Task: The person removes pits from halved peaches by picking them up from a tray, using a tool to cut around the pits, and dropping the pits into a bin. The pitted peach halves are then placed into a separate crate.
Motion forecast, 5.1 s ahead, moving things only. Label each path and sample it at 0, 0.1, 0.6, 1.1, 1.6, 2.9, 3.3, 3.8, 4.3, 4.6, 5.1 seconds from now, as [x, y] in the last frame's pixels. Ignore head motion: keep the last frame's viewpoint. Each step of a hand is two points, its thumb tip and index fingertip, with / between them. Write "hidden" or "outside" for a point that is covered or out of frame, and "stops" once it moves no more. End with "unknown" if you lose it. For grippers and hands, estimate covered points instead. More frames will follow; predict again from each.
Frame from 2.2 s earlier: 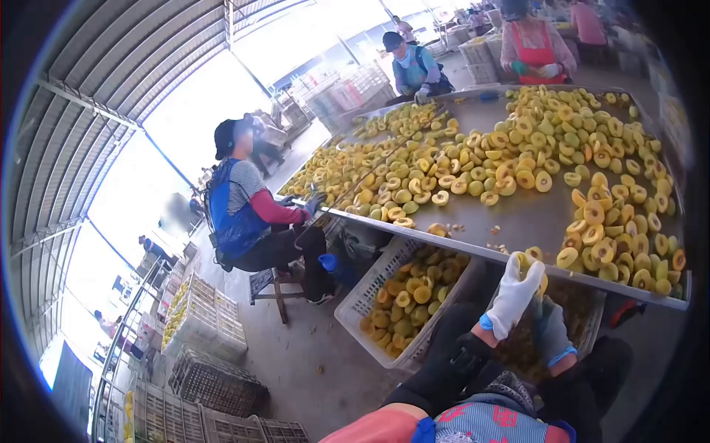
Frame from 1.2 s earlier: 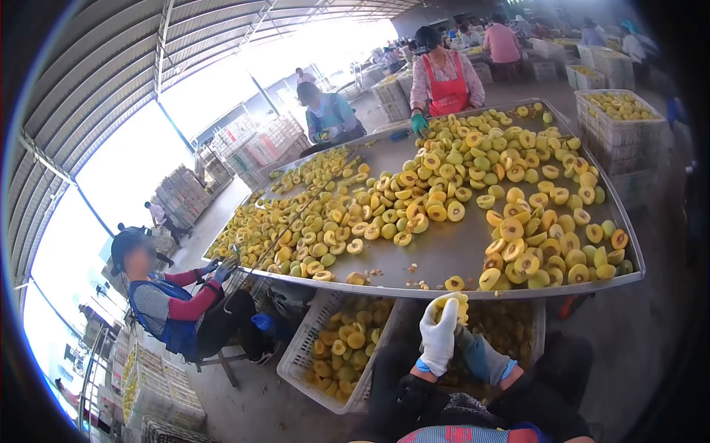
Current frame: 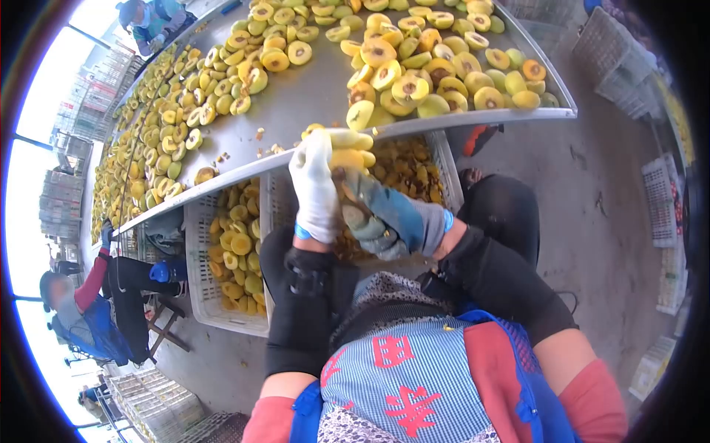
metal loop pitting tool: [346, 190] [346, 191] [348, 190] [337, 209] [349, 193] [354, 167] [348, 179] [349, 186] [365, 174] [391, 141] [398, 132]
yellow peach half: [346, 163] [352, 167] [347, 171] [348, 182] [238, 187] hidden hidden hidden hidden hidden hidden
left hand: [326, 132]/[357, 143] [332, 139]/[362, 150] [319, 141]/[349, 144] [328, 148]/[360, 169] [216, 167]/[220, 160] [298, 123]/[342, 121] [324, 118]/[363, 144] [330, 120]/[369, 153] [229, 150]/[215, 148] [376, 94]/[358, 87] [372, 86]/[354, 68]
right hand: [356, 168]/[359, 223] [352, 182]/[361, 229] [350, 194]/[355, 229] [341, 205]/[349, 250] [360, 179]/[356, 229] [354, 174]/[349, 188] [351, 184]/[348, 210] [355, 181]/[370, 230] [373, 158]/[366, 213] [398, 139]/[373, 172] [399, 140]/[377, 161]

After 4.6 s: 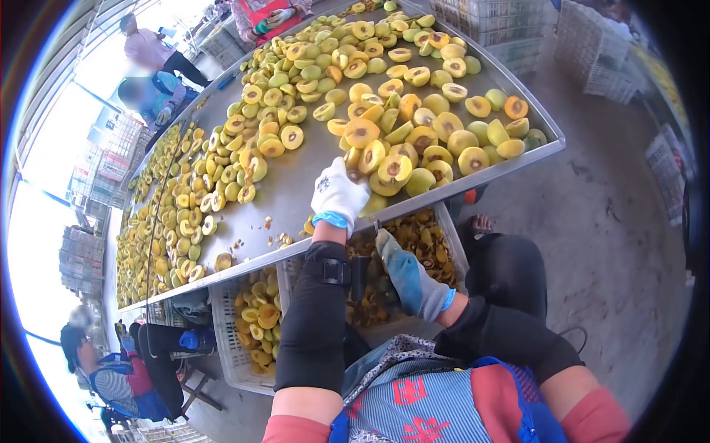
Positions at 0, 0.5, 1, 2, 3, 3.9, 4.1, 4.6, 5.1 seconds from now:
metal loop pitting tool: [379, 231] [385, 222] [348, 233] hidden [334, 286] [347, 245] [364, 227] [381, 213] [372, 176]
yellow peach half: hidden hidden [339, 227] [344, 260] [290, 272] hidden hidden hidden hidden
yellow-green peach half: hidden hidden hidden hidden hidden [237, 174] [257, 221] [244, 164] hidden
left hand: [365, 178]/[347, 172] [362, 167]/[343, 149] [317, 209]/[337, 206] [315, 238]/[347, 241] [261, 247]/[274, 255] [247, 177]/[246, 169] [278, 225]/[278, 203] [247, 167]/[243, 156] [301, 145]/[298, 131]
right hand: [385, 230]/[368, 261] [385, 231]/[369, 251] [349, 250]/[344, 250] [345, 278]/[342, 284] [340, 293]/[347, 308] [345, 252]/[343, 268] [358, 232]/[359, 256] [381, 224]/[373, 241] [369, 189]/[366, 208]

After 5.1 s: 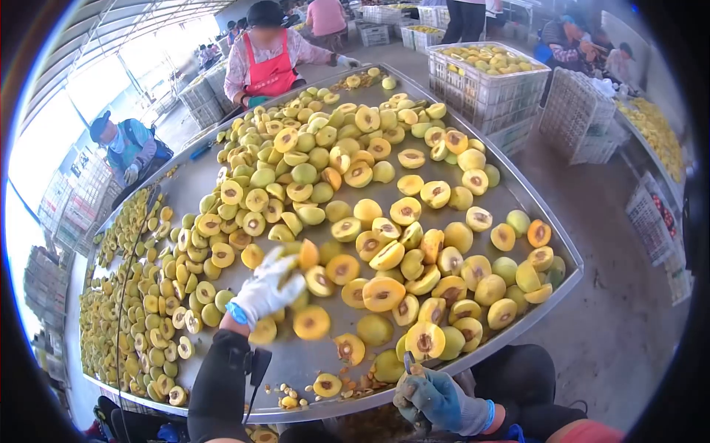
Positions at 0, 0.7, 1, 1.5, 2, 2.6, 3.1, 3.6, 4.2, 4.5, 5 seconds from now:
metal loop pitting tool: [412, 367] [438, 339] [442, 349] [429, 361] [448, 390] outside outside outside outside hidden hidden
large orange peach half: [383, 293] [383, 293] [383, 293] [383, 293] [394, 321] outside outside outside outside hidden hidden
left hand: [298, 283]/[292, 261] [390, 222]/[389, 204] [293, 180]/[274, 161] [336, 288]/[335, 252] [403, 332]/[381, 300] outside outside outside/[376, 431] [365, 439]/[399, 439] outside/[387, 439] outside/[372, 441]
right hand: [413, 388]/[406, 400] [436, 353]/[436, 366] [437, 363]/[434, 378] [427, 375]/[418, 400] [446, 402]/[424, 414] outside outside outside outside outside/[352, 441] [373, 439]/[357, 439]

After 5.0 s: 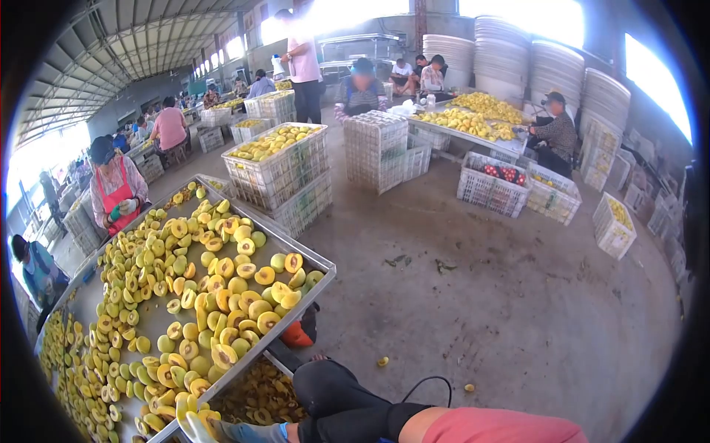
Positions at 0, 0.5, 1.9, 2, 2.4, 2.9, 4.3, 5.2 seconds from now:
metal loop pitting tool: hidden hidden [214, 437] [210, 434] [213, 440] [207, 419] [204, 398] hidden
yellow peach half: [207, 423] [213, 421] [214, 428] [211, 427] [186, 429] hidden hidden hidden
yellow peach half: hidden hidden hidden hidden hidden hidden [187, 403] [199, 412]
left hand: [186, 413]/[187, 400] [191, 407]/[215, 410] [188, 412]/[217, 416] [182, 413]/[211, 413] [158, 421]/[170, 413] [160, 421]/[156, 403] [193, 398]/[171, 387] [172, 406]/[182, 398]
right hand: [226, 431]/[221, 437] [227, 434]/outside [210, 435]/outside [213, 432]/outside outside [203, 408]/[214, 436] [205, 408]/[210, 409] [214, 422]/[216, 425]

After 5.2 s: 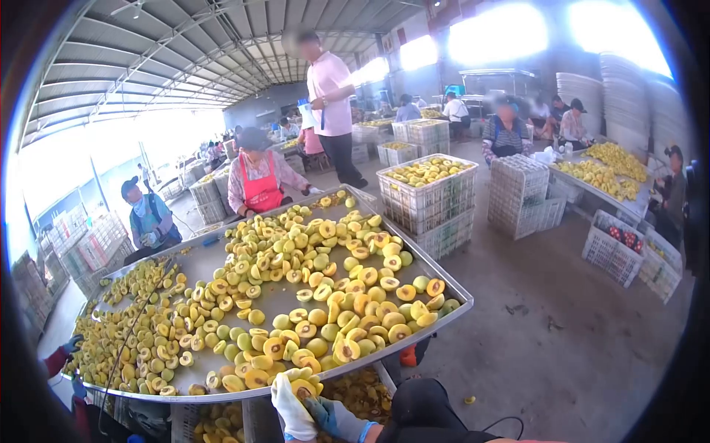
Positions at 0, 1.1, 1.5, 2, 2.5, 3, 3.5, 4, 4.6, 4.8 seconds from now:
metal loop pitting tool: hidden [305, 417] [308, 406] [306, 398] [309, 387] [313, 388] [305, 386] hidden hidden hidden
yellow peach half: [303, 390] [284, 394] hidden hidden hidden hidden hidden hidden hidden hidden
yellow peach half: hidden hidden [260, 375] [260, 375] [260, 375] [271, 373] [298, 382] [297, 378] [294, 386] [297, 388]
left hand: [279, 377]/[292, 374] [254, 375]/[270, 376] [212, 389]/[202, 386] [252, 374]/[237, 361] [260, 366]/[251, 359] [279, 373]/[266, 366] [282, 374]/[285, 366] [278, 375]/[285, 370] [293, 378]/[301, 379] [295, 379]/[306, 378]
right hand: [304, 403]/[301, 406] [307, 409]/[320, 431] [314, 397]/[313, 424] [309, 403]/[302, 410] [310, 396]/[305, 403] [313, 395]/[308, 400] [302, 393]/[305, 396] [306, 403]/[300, 404] [306, 420]/[297, 408] [307, 424]/[299, 412]

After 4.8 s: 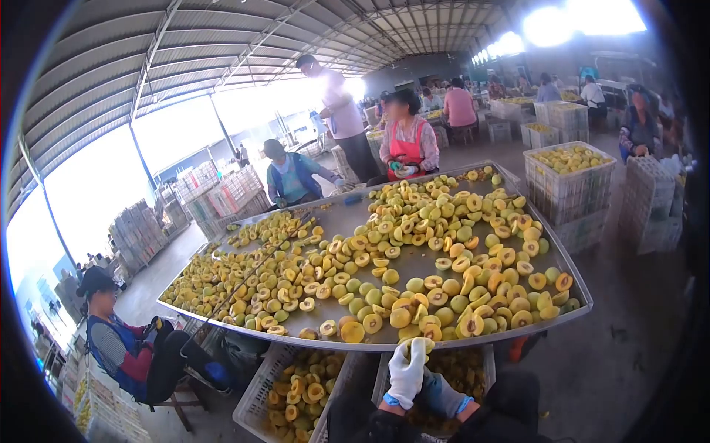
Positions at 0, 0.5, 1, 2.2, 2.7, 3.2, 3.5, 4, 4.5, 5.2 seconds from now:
metal loop pitting tool: hidden [410, 376] [425, 344] [415, 354] [410, 361] [416, 372] [422, 372] [429, 353] [443, 346] [441, 343]
yellow peach half: [418, 350] [402, 353] hidden hidden hidden hidden hidden hidden hidden hidden
left hand: [417, 342]/[426, 343] [381, 334]/[400, 337] [402, 314]/[387, 298] [404, 332]/[418, 330] [407, 332]/[419, 335] [398, 330]/[408, 339] [317, 341]/[306, 337] [423, 335]/[412, 319] [414, 330]/[410, 319] [386, 313]/[392, 309]
right hand: [407, 388]/[405, 375] [420, 369]/[418, 397] [429, 344]/[420, 371] [416, 361]/[404, 364] [412, 362]/[401, 379] [421, 362]/[421, 389] [430, 362]/[421, 389] [432, 357]/[419, 370] [443, 353]/[429, 366] [440, 351]/[427, 366]

